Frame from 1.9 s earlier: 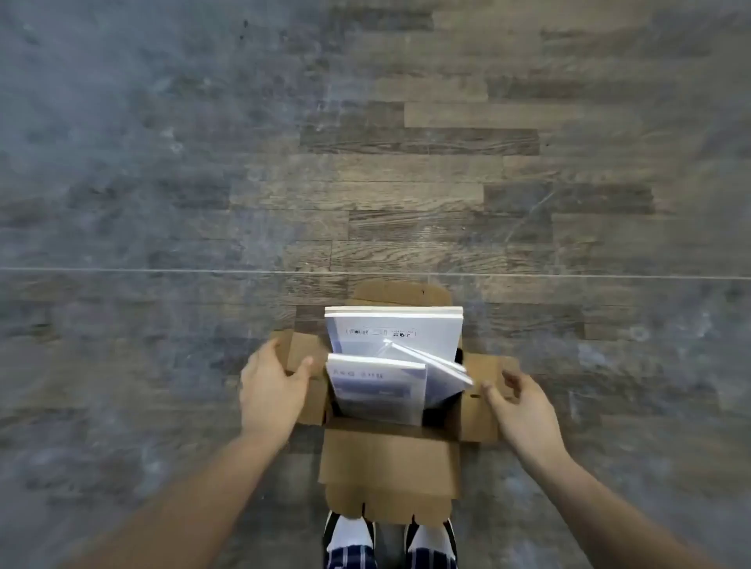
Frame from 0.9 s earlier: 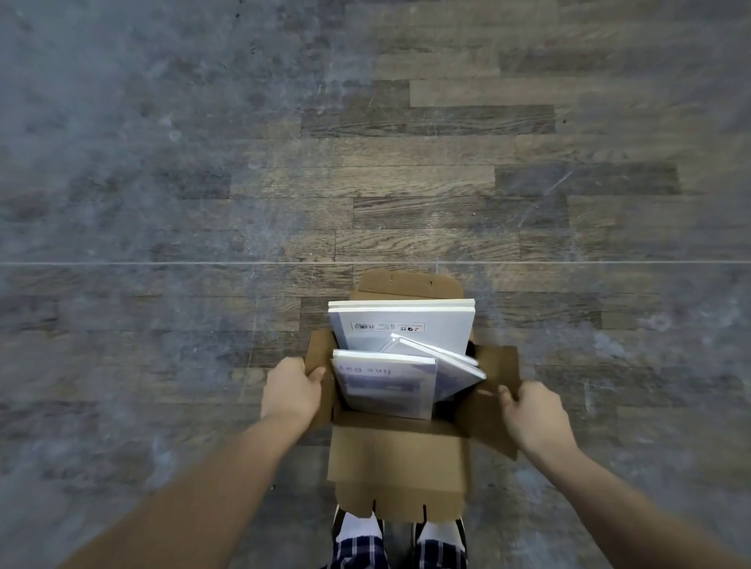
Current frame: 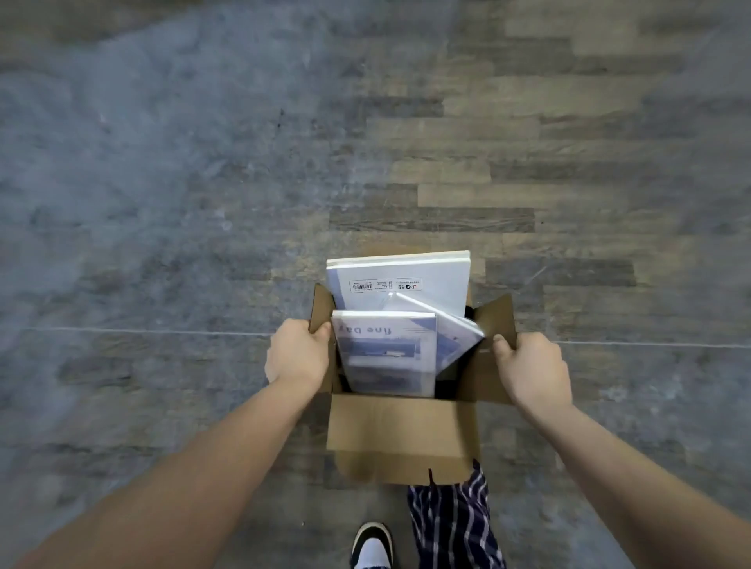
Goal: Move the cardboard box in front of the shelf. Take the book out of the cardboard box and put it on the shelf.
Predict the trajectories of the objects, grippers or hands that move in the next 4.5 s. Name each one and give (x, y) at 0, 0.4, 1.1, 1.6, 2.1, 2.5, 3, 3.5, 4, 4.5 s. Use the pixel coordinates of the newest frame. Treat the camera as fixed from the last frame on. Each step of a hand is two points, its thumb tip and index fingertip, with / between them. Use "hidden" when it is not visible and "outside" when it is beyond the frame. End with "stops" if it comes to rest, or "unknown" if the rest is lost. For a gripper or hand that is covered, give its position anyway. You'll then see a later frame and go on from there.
open cardboard box: (404, 375) (442, 188) outside outside outside outside outside outside outside outside
stack of notebooks with white 'Time & Memory' cover: (399, 323) (427, 157) outside outside outside outside outside outside outside outside
left hand: (324, 319)/(321, 347) (346, 174)/(347, 192) outside outside outside outside outside outside outside outside
right hand: (501, 333)/(514, 363) (531, 169)/(549, 186) outside outside outside outside outside outside outside outside

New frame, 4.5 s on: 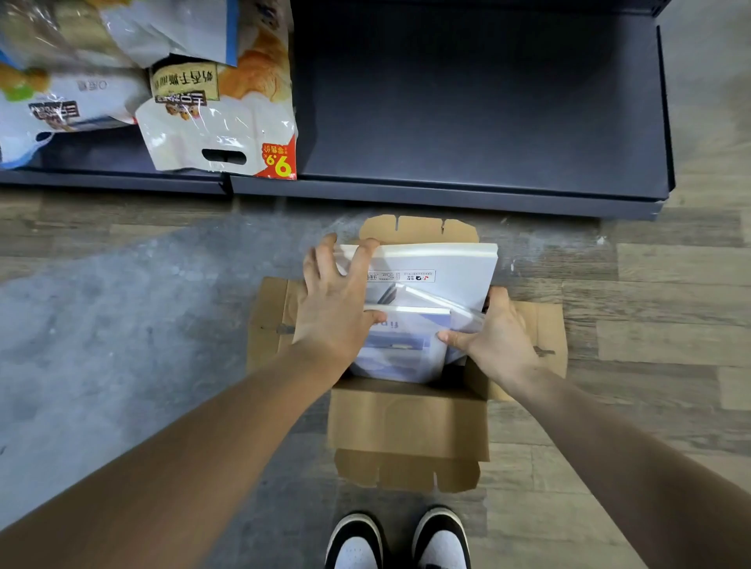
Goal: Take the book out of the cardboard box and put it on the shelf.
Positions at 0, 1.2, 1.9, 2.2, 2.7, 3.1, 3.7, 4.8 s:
stack of notebooks with white 'Time & Memory' cover: (413, 310) (411, 381) (407, 388) (408, 392) (421, 411) (457, 460) hidden hidden
left hand: (385, 309)/(370, 238) (340, 354)/(343, 356) (363, 374)/(361, 385) (358, 383)/(360, 386) (350, 420)/(352, 415) (369, 518)/(350, 417) unknown
right hand: (438, 331)/(474, 303) (464, 361)/(469, 364) (454, 362)/(459, 380) (457, 369)/(450, 384) (483, 386)/(460, 395) (561, 431)/(516, 423) unknown

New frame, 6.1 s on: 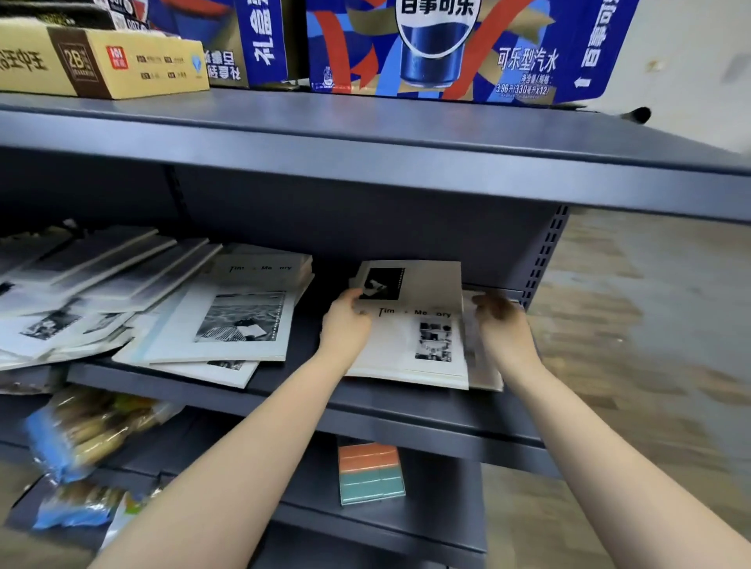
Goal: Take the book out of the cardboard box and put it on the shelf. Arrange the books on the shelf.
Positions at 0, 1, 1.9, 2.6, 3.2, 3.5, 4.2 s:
stack of notebooks with white 'Time & Memory' cover: (408, 324) (343, 352) stops
left hand: (362, 313)/(365, 287) (235, 429)/(257, 416) outside outside outside outside outside
right hand: (486, 308)/(466, 301) (363, 452)/(369, 435) outside outside outside outside outside

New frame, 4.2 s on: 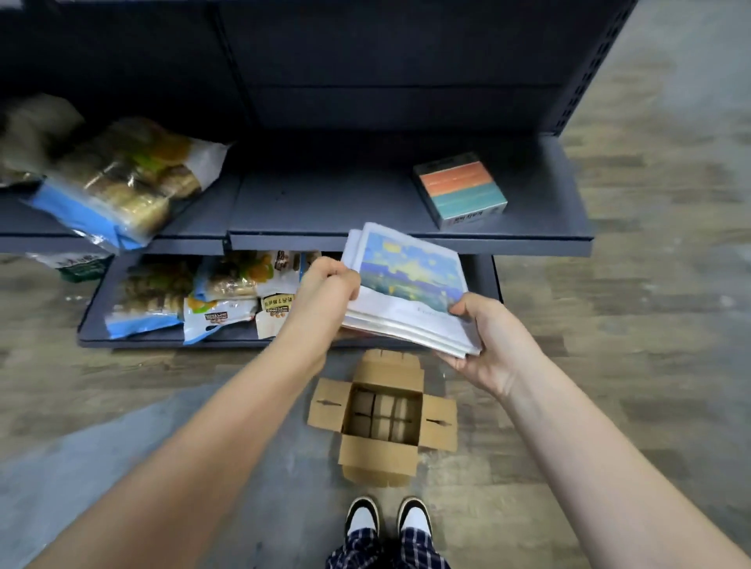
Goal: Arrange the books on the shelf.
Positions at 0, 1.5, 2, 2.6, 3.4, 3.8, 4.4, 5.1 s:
stack of small notebooks with starry painted cover: (408, 290) outside outside outside outside outside outside outside
left hand: (359, 290)/(360, 278) outside outside outside outside outside outside outside
right hand: (443, 314)/(432, 302) outside outside outside outside outside outside outside

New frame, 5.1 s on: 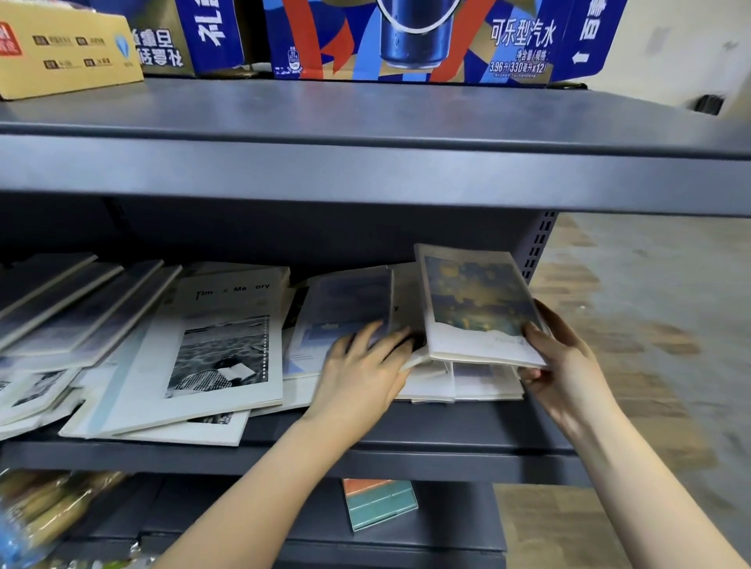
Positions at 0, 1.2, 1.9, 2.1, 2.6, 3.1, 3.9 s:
stack of notebooks with white 'Time & Memory' cover: (361, 340) (358, 374) stops
stack of small notebooks with starry painted cover: (479, 305) (438, 316) (362, 320) (351, 317) (333, 312) (320, 318) (312, 308)
left hand: (402, 368)/(405, 352) (401, 326)/(399, 323) (322, 340)/(309, 313) (344, 364)/(320, 317) (328, 373)/(308, 358) (299, 387)/(285, 361) (285, 363)/(287, 353)
right hand: (519, 328)/(521, 299) (493, 331)/(481, 313) (413, 325)/(401, 313) (395, 320)/(390, 305) (389, 312)/(393, 316) (373, 317)/(375, 330) (365, 315)/(354, 330)

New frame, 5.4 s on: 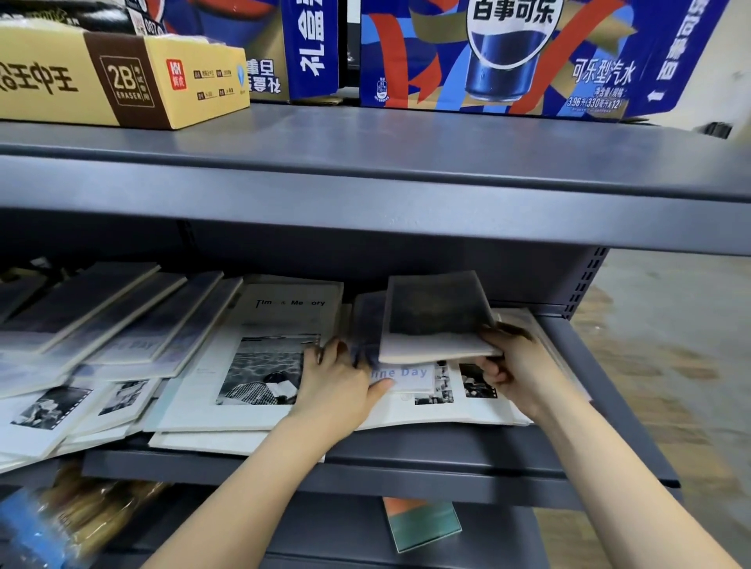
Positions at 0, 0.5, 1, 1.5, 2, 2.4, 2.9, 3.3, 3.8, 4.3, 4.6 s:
stack of small notebooks with starry painted cover: (437, 317) (426, 329) (400, 334) (394, 332) (419, 318) (437, 324) (460, 330) (465, 339) (463, 348) (475, 356) (478, 357)
blue notebook with frosted cover: (540, 346) (540, 346) (540, 346) (540, 346) (540, 346) (540, 346) (540, 346) (540, 346) (540, 346) (544, 364) (556, 361)
left hand: (388, 374)/(362, 354) (384, 397)/(373, 372) (368, 387)/(361, 338) (362, 384)/(370, 348) (369, 309)/(356, 322) (415, 319)/(414, 311) (445, 324)/(431, 303) (439, 324)/(432, 312) (442, 329)/(431, 327) (449, 331)/(444, 334) (454, 334)/(449, 338)
right hand: (478, 330)/(483, 338) (469, 334)/(459, 338) (440, 333)/(442, 337) (409, 345)/(413, 343) (451, 350)/(451, 322) (472, 352)/(484, 308) (496, 368)/(502, 328) (559, 338)/(546, 336) (558, 367)/(561, 377) (540, 370)/(550, 380) (566, 362)/(577, 373)

